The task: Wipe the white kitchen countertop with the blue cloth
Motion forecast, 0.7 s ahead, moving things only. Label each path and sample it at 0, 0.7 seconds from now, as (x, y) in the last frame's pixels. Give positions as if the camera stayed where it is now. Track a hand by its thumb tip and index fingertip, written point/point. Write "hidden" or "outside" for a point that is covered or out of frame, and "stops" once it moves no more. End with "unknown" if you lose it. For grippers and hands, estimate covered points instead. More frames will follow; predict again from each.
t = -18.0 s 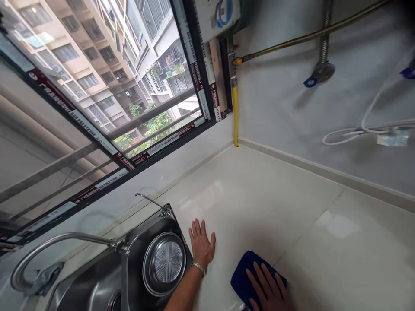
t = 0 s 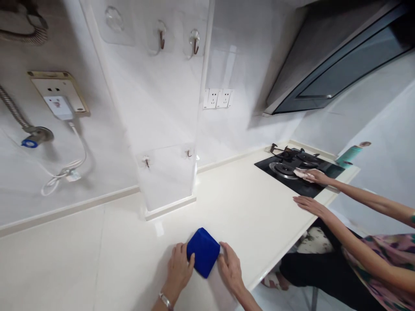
blue cloth: (203, 252) (140, 275)
left hand: (190, 252)/(189, 245) (125, 269)/(128, 263)
right hand: (221, 254)/(221, 243) (225, 273)/(219, 259)

